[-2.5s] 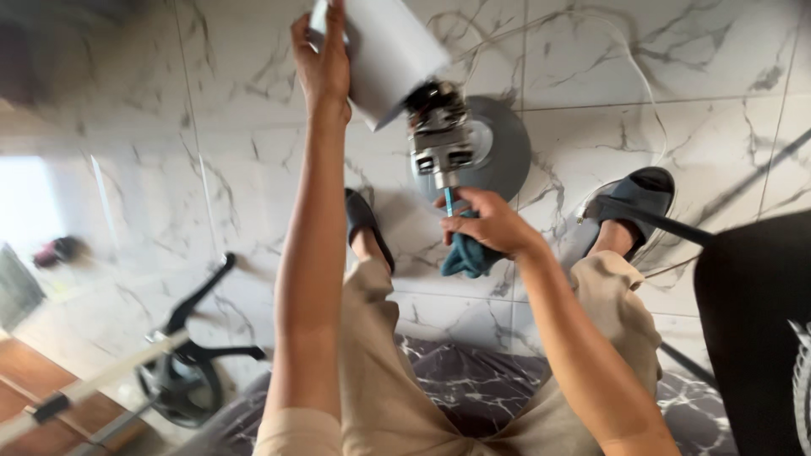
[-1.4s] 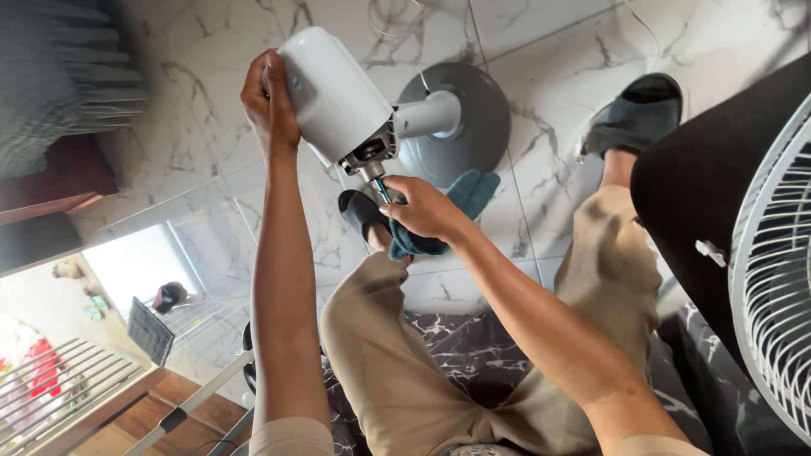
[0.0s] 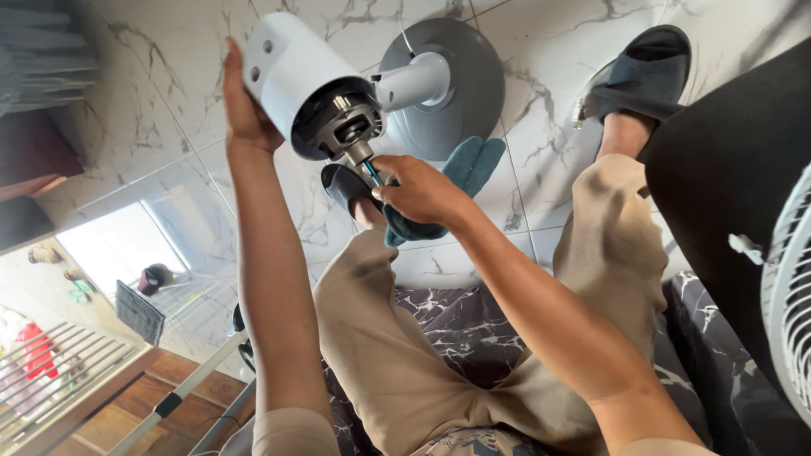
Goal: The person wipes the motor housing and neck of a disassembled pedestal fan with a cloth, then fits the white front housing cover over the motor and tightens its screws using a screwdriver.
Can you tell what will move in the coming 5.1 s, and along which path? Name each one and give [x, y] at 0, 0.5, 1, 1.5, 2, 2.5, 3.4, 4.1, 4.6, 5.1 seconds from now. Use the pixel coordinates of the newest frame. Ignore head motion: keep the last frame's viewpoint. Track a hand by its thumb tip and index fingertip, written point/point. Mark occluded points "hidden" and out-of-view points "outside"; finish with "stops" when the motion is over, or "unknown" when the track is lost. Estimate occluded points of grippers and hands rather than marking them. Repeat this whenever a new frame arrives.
white motor housing cover: [302, 79] [326, 85] [332, 85] [337, 82] [341, 103] [370, 142] [385, 118] hidden hidden hidden
pedestal fan with motor and grey base: [405, 89] [411, 84] [411, 84] [412, 84] [417, 87] [425, 55] [440, 35] [437, 87] [435, 119] [435, 119]
teal cloth: [444, 196] [435, 200] [437, 196] [436, 194] [449, 207] [433, 128] [431, 134] outside outside outside
left hand: [227, 39]/[285, 41] [246, 49]/[284, 46] [261, 57]/[297, 52] [265, 53]/[300, 46] [247, 62]/[315, 41] [304, 180]/[335, 145] [365, 150]/[370, 125] [460, 259]/[456, 217] unknown
right hand: [378, 191]/[373, 164] [374, 185]/[385, 183] [377, 187]/[371, 170] [383, 191]/[375, 171] [406, 189]/[396, 174] [425, 100]/[420, 49] [422, 99]/[427, 84] outside/[612, 432] outside outside

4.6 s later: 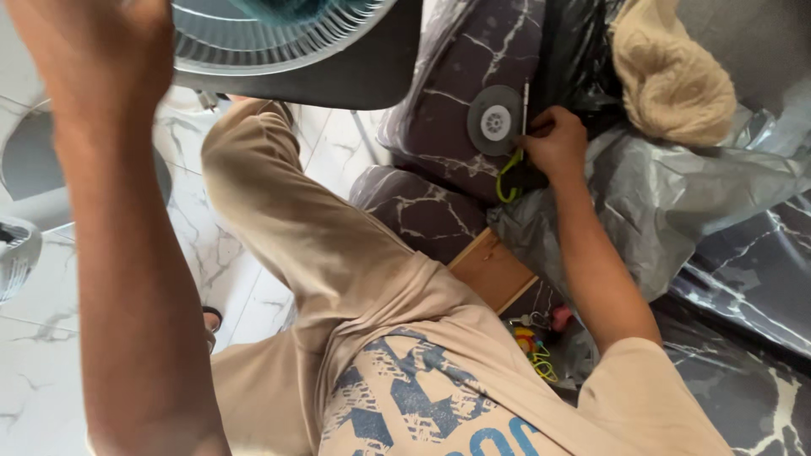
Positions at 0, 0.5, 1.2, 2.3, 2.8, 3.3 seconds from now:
teal cloth: [126, 79] [267, 6] [267, 6] [267, 6] [267, 6] hidden
T-handle screwdriver: [525, 120] [548, 114] [527, 117] [536, 114] [322, 228] [221, 262]
small screw: hidden hidden hidden hidden [255, 215] [168, 287]
right hand: [518, 142]/[537, 128] [536, 137]/[538, 126] [500, 149]/[512, 121] [526, 124]/[522, 115] [327, 238]/[275, 203] [224, 266]/[186, 263]

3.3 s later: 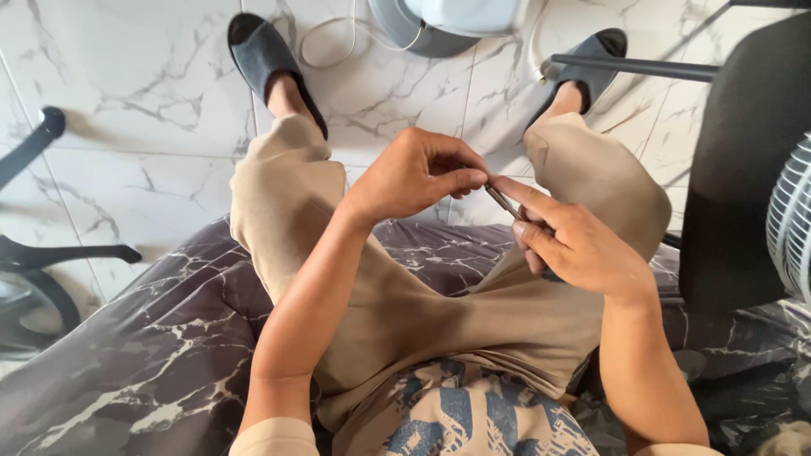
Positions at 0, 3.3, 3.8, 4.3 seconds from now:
white motor housing cover: [471, 13] hidden hidden [478, 38]
T-handle screwdriver: [522, 222] [448, 140] [449, 129] [448, 124]
right hand: [521, 227]/[496, 180] [455, 87]/[467, 91] [461, 83]/[454, 86] [464, 81]/[458, 84]

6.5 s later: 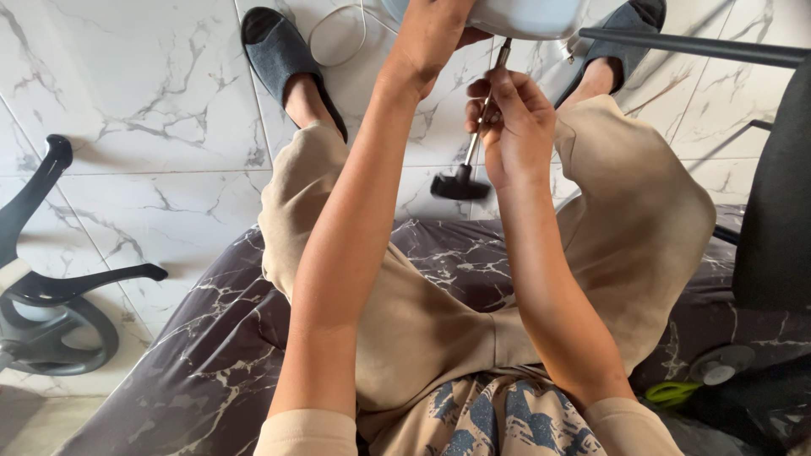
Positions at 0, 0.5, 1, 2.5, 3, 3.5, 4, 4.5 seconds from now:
white motor housing cover: [522, 16] outside outside outside outside outside [457, 19] outside
T-handle screwdriver: [482, 124] [474, 117] [489, 97] [503, 112] [496, 120] [498, 126] [455, 133] [392, 161]
right hand: [504, 75]/[494, 80] [507, 50]/[505, 51] [495, 38]/[506, 41] [505, 53]/[516, 47] [507, 57]/[503, 57] [507, 69]/[504, 75] [453, 80]/[458, 87] [372, 111]/[374, 101]

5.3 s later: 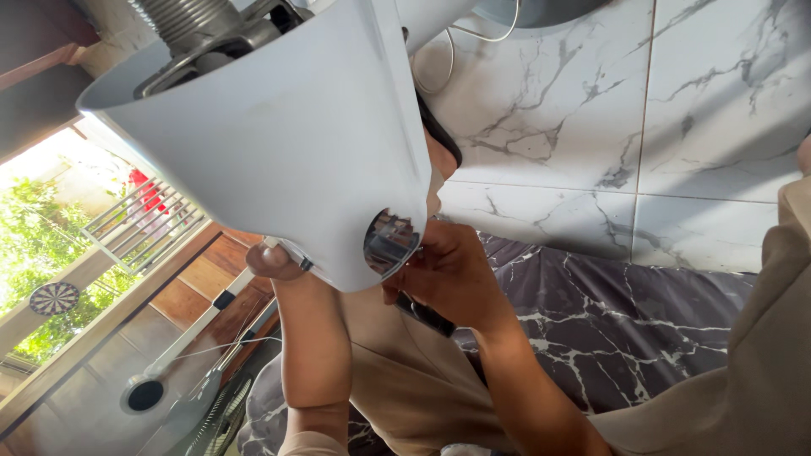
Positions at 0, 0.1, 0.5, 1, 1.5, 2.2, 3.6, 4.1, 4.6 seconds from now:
white motor housing cover: [285, 146] [287, 143] [285, 140] [392, 136] [389, 82] [389, 82] [384, 91] [385, 116] [366, 137]
T-handle screwdriver: [424, 313] [416, 311] [434, 341] [449, 265] [511, 222] [497, 222] [529, 178] [552, 182] [523, 204]
left hand: [278, 214]/[289, 170] [279, 215]/[288, 172] [277, 218]/[286, 181] [387, 154]/[390, 36] [482, 180]/[480, 31] [506, 246]/[509, 235] [408, 101]/outside [431, 108]/outside [405, 121]/outside
right hand: [388, 275]/[382, 261] [388, 273]/[379, 264] [378, 277]/[375, 250] [430, 210]/[447, 207] [522, 154]/[506, 151] [477, 178]/[503, 162] [498, 227]/[532, 200] [517, 232]/[537, 200] [503, 269]/[506, 214]

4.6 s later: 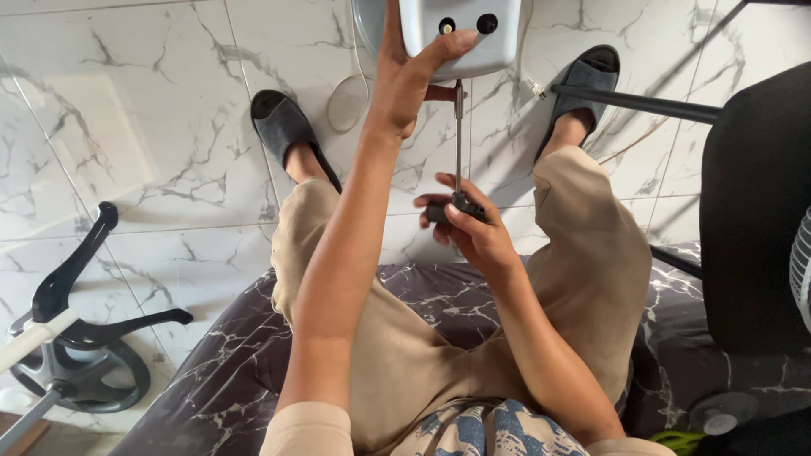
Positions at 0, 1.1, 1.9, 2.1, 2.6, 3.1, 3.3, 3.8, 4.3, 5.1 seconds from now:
white motor housing cover: [461, 34] [465, 15] [471, 25] [470, 26] [470, 27] [470, 31] [470, 35] [471, 33] [470, 26] [470, 26]
T-handle screwdriver: [459, 158] [468, 141] [473, 139] [472, 138] [471, 139] [470, 141] [470, 141] [475, 136] stops
left hand: [465, 42]/outside [453, 21]/outside [475, 32]/outside [472, 31]/outside [473, 33]/outside [471, 36]/outside [471, 37]/outside [476, 27]/outside [471, 91]/[466, 69] [481, 110]/[478, 112]
right hand: [450, 207]/[439, 177] [460, 164]/[467, 166] [467, 147]/[462, 162] [468, 146]/[463, 168] [470, 146]/[464, 175] [472, 147]/[463, 176] [473, 145]/[465, 176] [467, 140]/[464, 153] [463, 139]/[472, 146] [471, 138]/[467, 144]

